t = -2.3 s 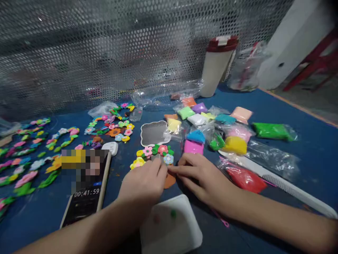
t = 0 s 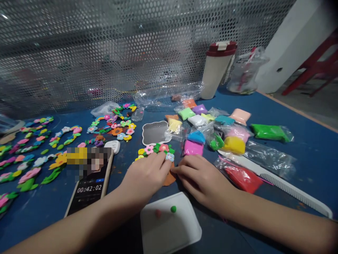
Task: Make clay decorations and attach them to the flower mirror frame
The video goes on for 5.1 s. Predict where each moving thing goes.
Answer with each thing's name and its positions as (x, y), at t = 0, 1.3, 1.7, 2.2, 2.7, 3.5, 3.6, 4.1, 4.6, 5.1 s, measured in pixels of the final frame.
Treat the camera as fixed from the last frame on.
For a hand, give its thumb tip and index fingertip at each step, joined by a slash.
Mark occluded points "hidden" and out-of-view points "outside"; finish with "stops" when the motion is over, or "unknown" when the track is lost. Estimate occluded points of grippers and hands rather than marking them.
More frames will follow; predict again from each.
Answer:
small green clay piece: (173, 209) hidden (173, 211) (182, 200) (172, 214) (175, 220) (173, 213) (171, 220) (170, 227) (168, 234)
left hand: (160, 167)/(161, 171) outside/(176, 247) outside/(175, 239) outside/(178, 237) unknown
right hand: (182, 175)/(173, 176) (185, 228)/(170, 217) (187, 227)/(169, 214) (183, 204)/(179, 204) (168, 216)/(166, 223) (174, 232)/(170, 218) (175, 232)/(170, 216) (174, 231)/(173, 231) (173, 238)/(171, 239) outside/(167, 234)

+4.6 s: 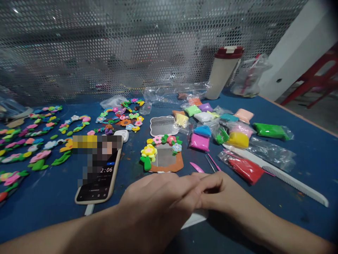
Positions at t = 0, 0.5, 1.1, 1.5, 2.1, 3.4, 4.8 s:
small green clay piece: (184, 196) (183, 201) (196, 199) (186, 201) (187, 199) (182, 187) (182, 187)
pink plastic sculpting knife: (198, 168) (198, 168) (198, 168) (200, 170) (202, 173) (190, 183) (185, 185)
left hand: (185, 212)/(212, 195) (183, 200)/(191, 198) (172, 176)/(181, 166) (160, 165)/(171, 166) (186, 200)/(184, 199) (173, 196)/(171, 186) (175, 195)/(173, 184)
right hand: (188, 205)/(186, 205) (192, 224)/(181, 203) (195, 203)/(189, 204) (190, 193)/(177, 190) (206, 175)/(208, 174) (194, 182)/(195, 187) (198, 178)/(191, 189)

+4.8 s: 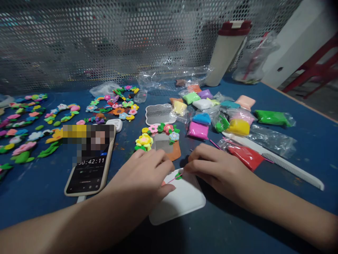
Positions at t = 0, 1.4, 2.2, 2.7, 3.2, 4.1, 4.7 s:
small green clay piece: (178, 176) (186, 187) (188, 182) (186, 178) (184, 178) (183, 181) (183, 180)
pink plastic sculpting knife: (182, 174) (202, 165) (203, 171) (202, 166) (202, 175) (201, 178) (200, 177)
left hand: (171, 185)/(169, 174) (197, 199)/(191, 197) (198, 184)/(191, 203) (193, 176)/(188, 197) (190, 184)/(183, 199) (187, 187)/(176, 202) (188, 186)/(175, 201)
right hand: (195, 166)/(187, 178) (192, 176)/(192, 175) (190, 193)/(185, 179) (193, 182)/(190, 175) (219, 173)/(202, 172) (220, 179)/(201, 172) (235, 184)/(201, 172)

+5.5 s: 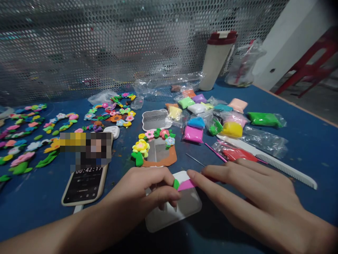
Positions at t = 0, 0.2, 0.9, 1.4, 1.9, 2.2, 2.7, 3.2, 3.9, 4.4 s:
small green clay piece: (176, 184) (176, 184) (181, 200) (177, 191) (174, 182) (176, 185) (176, 188) (176, 192) (178, 196) (178, 197)
pink plastic sculpting knife: (190, 184) (190, 183) (200, 210) (195, 195) (199, 172) (206, 172) (201, 176) (199, 177) (198, 179) (199, 180)
left hand: (180, 191)/(169, 206) (181, 191)/(170, 205) (181, 206)/(184, 223) (179, 193)/(176, 213) (174, 175)/(183, 201) (178, 178)/(183, 206) (182, 186)/(183, 204) (181, 188)/(182, 204) (182, 193)/(182, 208) (183, 192)/(184, 215)
right hand: (222, 191)/(194, 180) (225, 191)/(194, 179) (186, 204)/(166, 196) (177, 193)/(169, 185) (205, 167)/(191, 170) (212, 170)/(192, 171) (210, 178)/(193, 179) (212, 179)/(192, 179) (208, 181)/(190, 182) (211, 180)/(192, 184)

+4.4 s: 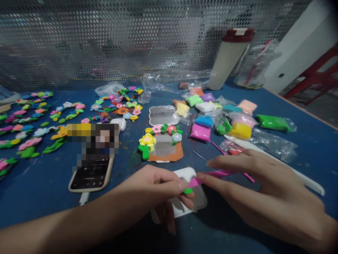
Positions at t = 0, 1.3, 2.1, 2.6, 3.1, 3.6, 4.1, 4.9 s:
small green clay piece: (188, 190) (187, 196) (182, 181) (177, 162) (183, 160) (181, 145) stops
pink plastic sculpting knife: (213, 174) (211, 178) (221, 166) (213, 177) (203, 183) stops
left hand: (195, 186)/(193, 208) (195, 190)/(194, 215) (185, 173)/(186, 195) (180, 158)/(178, 180) (179, 160)/(182, 176) (170, 153)/(173, 169) (172, 158)/(174, 172) (175, 161)/(175, 174)
right hand: (224, 176)/(203, 178) (217, 180)/(200, 183) (223, 165)/(206, 170) (191, 173)/(182, 158) (185, 162)/(183, 161) (183, 146)/(183, 146) stops

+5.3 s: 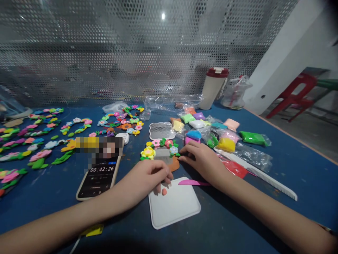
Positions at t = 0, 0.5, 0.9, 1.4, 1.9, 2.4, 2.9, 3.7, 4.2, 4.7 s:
small clear bag of green clay: (212, 140) (212, 140) (212, 140) (212, 140) (212, 140) (212, 140) (212, 140) (212, 137) (209, 131) (192, 153)
left hand: (172, 169)/(171, 181) (170, 172)/(169, 185) (160, 158)/(163, 157) (165, 196)/(165, 191) (165, 176)/(163, 182) (162, 164)/(156, 178) (166, 173)/(170, 181) (173, 190)/(164, 199) (165, 193)/(165, 193) (173, 184)/(165, 191)
right hand: (179, 156)/(180, 154) (181, 154)/(179, 154) (182, 155)/(179, 154) (189, 157)/(184, 155) (183, 212)/(167, 194) (172, 219)/(159, 192) (195, 184)/(184, 186) (211, 139)/(212, 135) (214, 135)/(210, 129) (199, 152)/(197, 155)

